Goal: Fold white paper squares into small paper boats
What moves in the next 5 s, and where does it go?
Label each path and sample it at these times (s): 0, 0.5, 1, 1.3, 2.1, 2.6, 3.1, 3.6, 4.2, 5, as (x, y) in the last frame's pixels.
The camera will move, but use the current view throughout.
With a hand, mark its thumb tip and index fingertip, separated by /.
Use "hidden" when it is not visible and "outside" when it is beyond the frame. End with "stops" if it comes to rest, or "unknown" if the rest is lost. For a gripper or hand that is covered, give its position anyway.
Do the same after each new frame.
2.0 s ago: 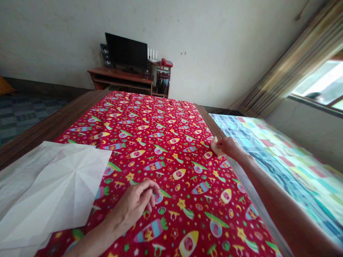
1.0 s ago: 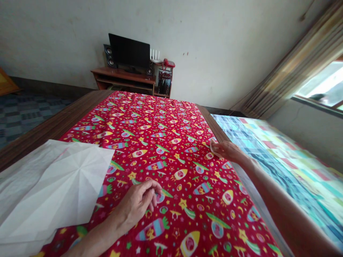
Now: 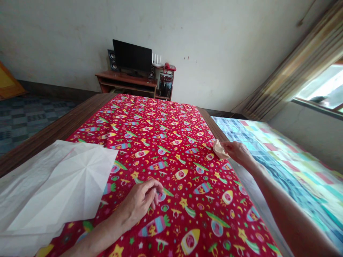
creased white paper square: (76, 178) (76, 178) (81, 171) (98, 172) (159, 192) (161, 196) (161, 185) (160, 180) (162, 181) (160, 179)
left hand: (159, 188)/(161, 193) (123, 181)/(134, 176) (87, 209)/(99, 186) (99, 203)/(119, 188) (148, 222)/(163, 199) (138, 212)/(152, 200) (142, 193)/(136, 207) (144, 184)/(137, 192) (144, 189)/(163, 179) (158, 205)/(168, 190)
right hand: (226, 148)/(221, 148) (196, 168)/(192, 165) (189, 174)/(184, 170) (189, 174)/(184, 172) (180, 200)/(167, 198) (184, 208)/(171, 206) (178, 188)/(183, 200) (176, 179)/(180, 187) stops

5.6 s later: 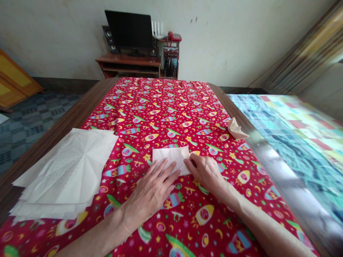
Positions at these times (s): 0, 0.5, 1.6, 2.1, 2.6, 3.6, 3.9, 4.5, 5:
creased white paper square: (171, 161) (171, 161) (172, 162) (173, 161) (173, 162) (167, 164) (174, 172) (177, 170) (175, 169)
left hand: (173, 185)/(181, 172) (170, 187)/(181, 173) (155, 193)/(166, 176) (178, 174)/(183, 158) (162, 172)/(163, 153) (149, 167)/(164, 155) (157, 179)/(168, 177) (166, 181)/(169, 182) (167, 168)/(165, 152)
right hand: (188, 160)/(193, 167) (189, 160)/(193, 166) (187, 199)/(184, 173) (183, 169)/(181, 167) (184, 168)/(183, 157) (178, 176)/(165, 174) (188, 178)/(180, 175) (194, 183)/(189, 183) (190, 173)/(198, 184)

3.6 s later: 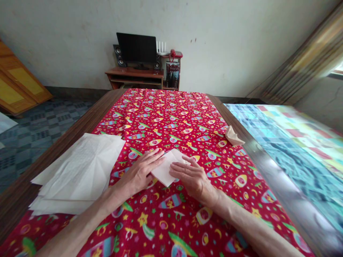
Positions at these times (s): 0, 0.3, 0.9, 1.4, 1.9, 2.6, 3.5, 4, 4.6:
creased white paper square: (170, 167) (176, 174) (178, 172) (177, 172) (178, 172) (180, 170) (179, 169) (178, 171) (178, 171)
left hand: (152, 170)/(166, 158) (161, 180)/(170, 178) (169, 183)/(171, 184) (169, 171)/(167, 156) (169, 169)/(168, 152) (181, 184)/(187, 174) (181, 190)/(189, 175) (163, 198)/(172, 180) (161, 198)/(171, 182)
right hand: (180, 177)/(168, 175) (188, 180)/(182, 177) (194, 185)/(189, 185) (190, 176)/(198, 187) (190, 177)/(194, 185) (193, 175)/(195, 184) (192, 196)/(182, 178) (193, 202)/(186, 183) (194, 193)/(186, 185)

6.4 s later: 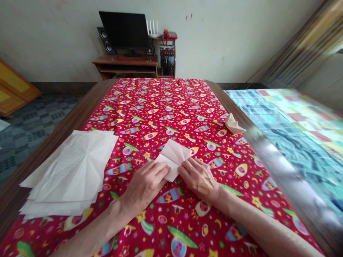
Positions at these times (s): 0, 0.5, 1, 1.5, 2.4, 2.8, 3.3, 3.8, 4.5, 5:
left hand: (167, 175)/(171, 171) (169, 172)/(171, 173) (167, 167)/(164, 173) (166, 166)/(161, 172) (170, 176)/(178, 168) (166, 181)/(178, 169) (161, 186)/(170, 171) (160, 183)/(171, 171) (159, 162)/(169, 159) (151, 186)/(170, 173)
right hand: (180, 171)/(182, 176) (186, 176)/(182, 173) (185, 171)/(183, 172) (185, 176)/(180, 175) (183, 177)/(183, 178) (185, 178)/(183, 178) (185, 178)/(183, 177) (185, 178)/(184, 179) (190, 175)/(185, 172) (178, 183)/(176, 185)

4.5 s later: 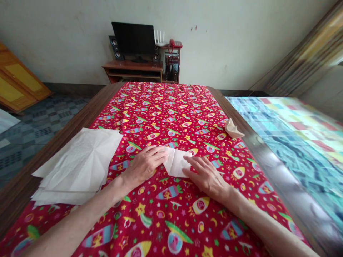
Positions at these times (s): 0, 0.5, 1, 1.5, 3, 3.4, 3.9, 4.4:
left hand: (159, 160)/(169, 159) (151, 182)/(169, 171) (153, 182)/(170, 171) (156, 184)/(171, 172) (155, 186)/(170, 174) (150, 186)/(169, 177) (171, 167)/(177, 148) (171, 170)/(171, 155)
right hand: (189, 174)/(184, 171) (177, 180)/(174, 183) (176, 166)/(181, 171) (175, 166)/(180, 170) (182, 191)/(176, 179) (187, 184)/(181, 179) (185, 170)/(191, 166) (187, 171)/(188, 173)

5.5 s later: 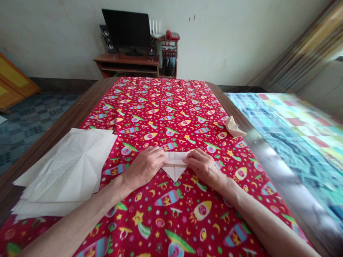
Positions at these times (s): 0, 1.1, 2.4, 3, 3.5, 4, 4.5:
creased white paper square: (175, 163) (175, 164) (175, 166) (174, 156) (172, 158) (172, 157) (172, 155)
left hand: (166, 162)/(167, 164) (167, 183)/(175, 168) (164, 165)/(160, 162) (162, 156)/(165, 159) (158, 166)/(160, 168) (158, 157)/(154, 163) (157, 157)/(153, 162)
right hand: (188, 161)/(183, 162) (189, 184)/(183, 164) (185, 163)/(183, 149) (187, 163)/(184, 163) (188, 166)/(184, 167) (188, 159)/(192, 165) (191, 153)/(193, 160)

